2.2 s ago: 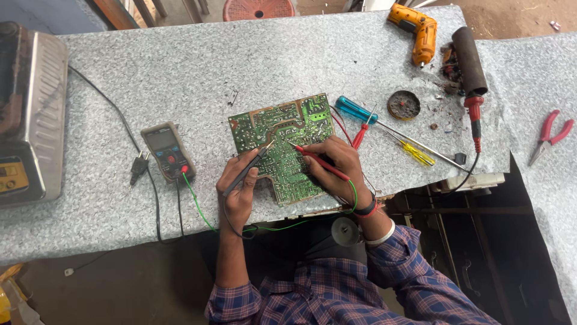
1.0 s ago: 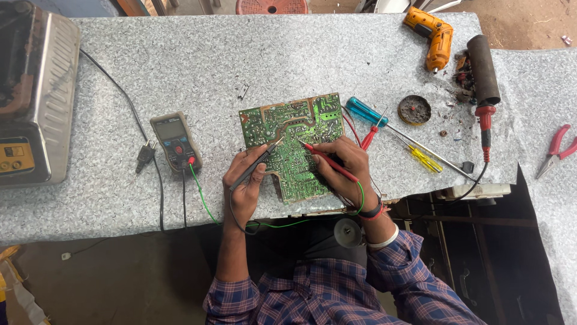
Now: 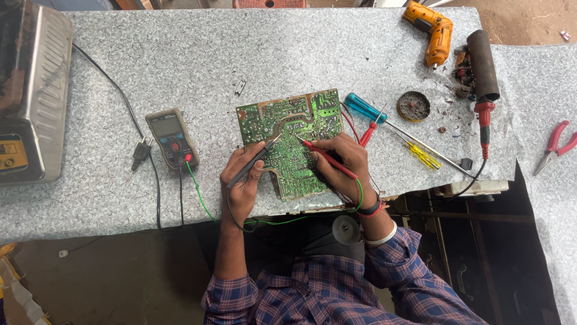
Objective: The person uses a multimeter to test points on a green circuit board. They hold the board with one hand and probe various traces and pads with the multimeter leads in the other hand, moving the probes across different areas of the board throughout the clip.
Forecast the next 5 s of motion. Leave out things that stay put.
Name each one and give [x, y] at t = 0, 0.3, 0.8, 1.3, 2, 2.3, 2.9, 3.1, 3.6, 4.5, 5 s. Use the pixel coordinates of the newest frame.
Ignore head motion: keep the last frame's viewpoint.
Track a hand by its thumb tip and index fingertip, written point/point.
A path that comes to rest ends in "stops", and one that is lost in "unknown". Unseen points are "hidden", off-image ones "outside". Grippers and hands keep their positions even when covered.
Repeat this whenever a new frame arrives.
green circuit board: [293, 142] [310, 160] [310, 182] [345, 187] [362, 155] [371, 159] [378, 154] [378, 154] [379, 154] [382, 144] [384, 143]
black multimeter probe: [251, 163] [268, 182] [268, 204] [306, 207] [324, 175] [333, 179] [341, 173] [342, 173] [342, 173] [348, 162] [350, 160]
red multimeter probe: [328, 159] [345, 178] [344, 200] [381, 204] [396, 171] [404, 175] [411, 169] [412, 169] [412, 169] [414, 159] [417, 155]
left hand: [262, 165]/[261, 147] [282, 179]/[280, 161] [283, 199]/[281, 180] [317, 206]/[315, 188] [335, 176]/[333, 159] [345, 178]/[342, 161] [353, 171]/[350, 155] [352, 173]/[349, 157] [352, 171]/[350, 156] [358, 160]/[355, 145] [361, 159]/[358, 144]
right hand: [313, 157]/[313, 147] [331, 172]/[332, 163] [331, 193]/[333, 183] [364, 200]/[366, 190] [382, 169]/[383, 160] [390, 171]/[391, 162] [398, 164]/[399, 155] [396, 167]/[397, 158] [397, 165]/[398, 156] [402, 154]/[403, 146] unknown

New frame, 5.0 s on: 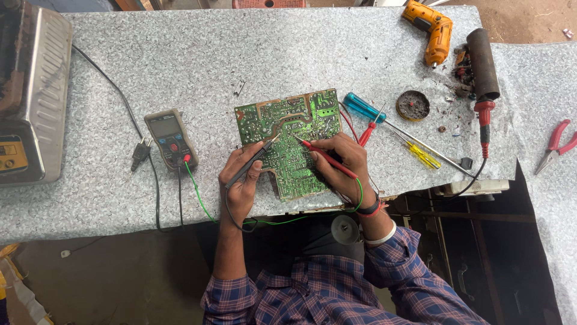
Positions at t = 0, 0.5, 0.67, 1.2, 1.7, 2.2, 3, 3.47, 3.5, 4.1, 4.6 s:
green circuit board: [292, 142] [298, 134] [296, 131] [295, 136] [301, 147] [304, 152] stops
black multimeter probe: [250, 163] [256, 156] [255, 153] [255, 157] [261, 166] [266, 172] stops
red multimeter probe: [329, 155] [334, 150] [333, 148] [331, 152] [335, 162] [338, 166] [324, 148] [321, 148] stops
left hand: [262, 162]/[261, 143] [268, 155]/[266, 137] [266, 152]/[265, 134] [266, 157]/[264, 139] [273, 165]/[271, 148] [276, 170]/[275, 154] stops

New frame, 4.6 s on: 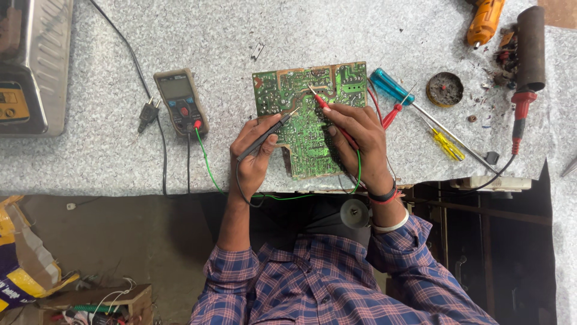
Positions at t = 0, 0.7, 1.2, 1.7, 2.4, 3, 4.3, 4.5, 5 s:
green circuit board: [313, 118] [328, 122] [329, 120] [331, 114] [335, 101] [341, 95] [339, 94] [342, 92] [346, 81]
black multimeter probe: [264, 136] [281, 139] [284, 138] [286, 132] [287, 118] [290, 116] [294, 113] [293, 113] [293, 105]
red multimeter probe: [335, 119] [350, 122] [353, 123] [357, 116] [379, 91] [375, 92] [381, 91] [382, 91] [391, 80]
left hand: [278, 137]/[277, 116] [293, 138]/[292, 118] [296, 138]/[296, 119] [298, 132]/[298, 113] [301, 118]/[299, 98] [305, 114]/[303, 95] [305, 113]/[305, 94] [306, 111]/[305, 93] [308, 103]/[308, 82]
right hand: [331, 129]/[326, 110] [348, 131]/[344, 112] [349, 131]/[346, 112] [353, 124]/[350, 105] [369, 104]/[376, 75] [353, 109]/[358, 89] unknown

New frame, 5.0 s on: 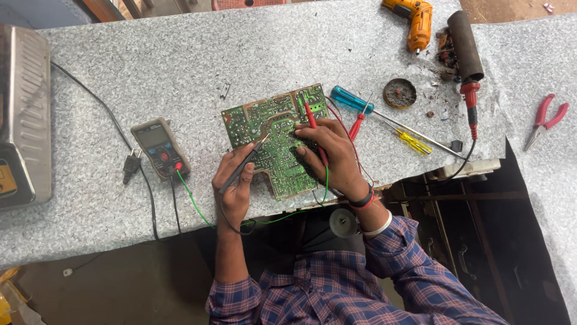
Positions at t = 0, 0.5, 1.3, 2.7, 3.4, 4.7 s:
green circuit board: [280, 140] [281, 133] [273, 123] [283, 146] [272, 142] [276, 135]
black multimeter probe: [241, 167] [240, 160] [230, 156] [229, 169] [223, 163] [235, 153]
red multimeter probe: [316, 134] [319, 126] [315, 112] [325, 133] [301, 132] [311, 121]
left hand: [253, 163]/[250, 145] [252, 157]/[249, 139] [243, 151]/[240, 133] [242, 166]/[240, 147] [234, 163]/[232, 147] [246, 147]/[241, 132]
right hand: [297, 150]/[298, 133] [300, 142]/[301, 125] [294, 131]/[296, 109] [310, 143]/[307, 133] [301, 154]/[298, 144] [298, 128]/[298, 126]

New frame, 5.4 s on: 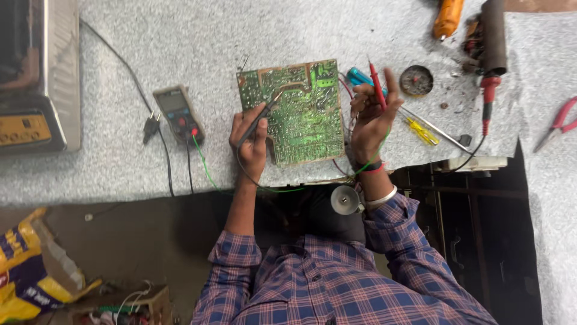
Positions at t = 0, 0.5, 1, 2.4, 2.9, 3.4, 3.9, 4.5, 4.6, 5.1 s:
red multimeter probe: [378, 88] [353, 119] [343, 119] [356, 98] [358, 109] [357, 109] [350, 98] [349, 107] stops
right hand: [396, 100]/[380, 79] [343, 110]/[335, 102] [333, 117]/[325, 104] [352, 93]/[354, 85] [351, 96]/[342, 89] [352, 97]/[341, 92] [345, 95]/[349, 92] [344, 100]/[344, 95] stops

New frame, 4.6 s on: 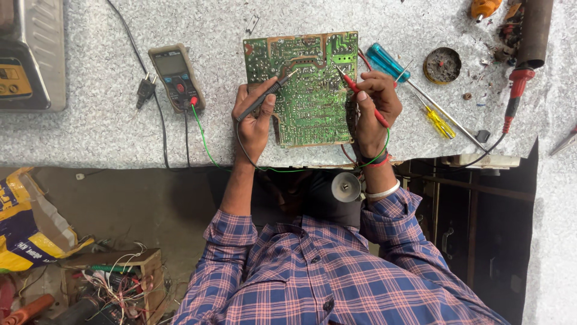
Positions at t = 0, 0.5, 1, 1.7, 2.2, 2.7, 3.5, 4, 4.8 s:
red multimeter probe: [364, 99] [363, 100] [362, 102] [358, 102] [359, 103] [358, 102] [351, 107] stops
right hand: [361, 93]/[360, 87] [359, 95]/[359, 89] [354, 98]/[354, 90] [353, 98]/[353, 90] [353, 98]/[351, 91] [352, 98]/[350, 89] [343, 103]/[343, 96] stops

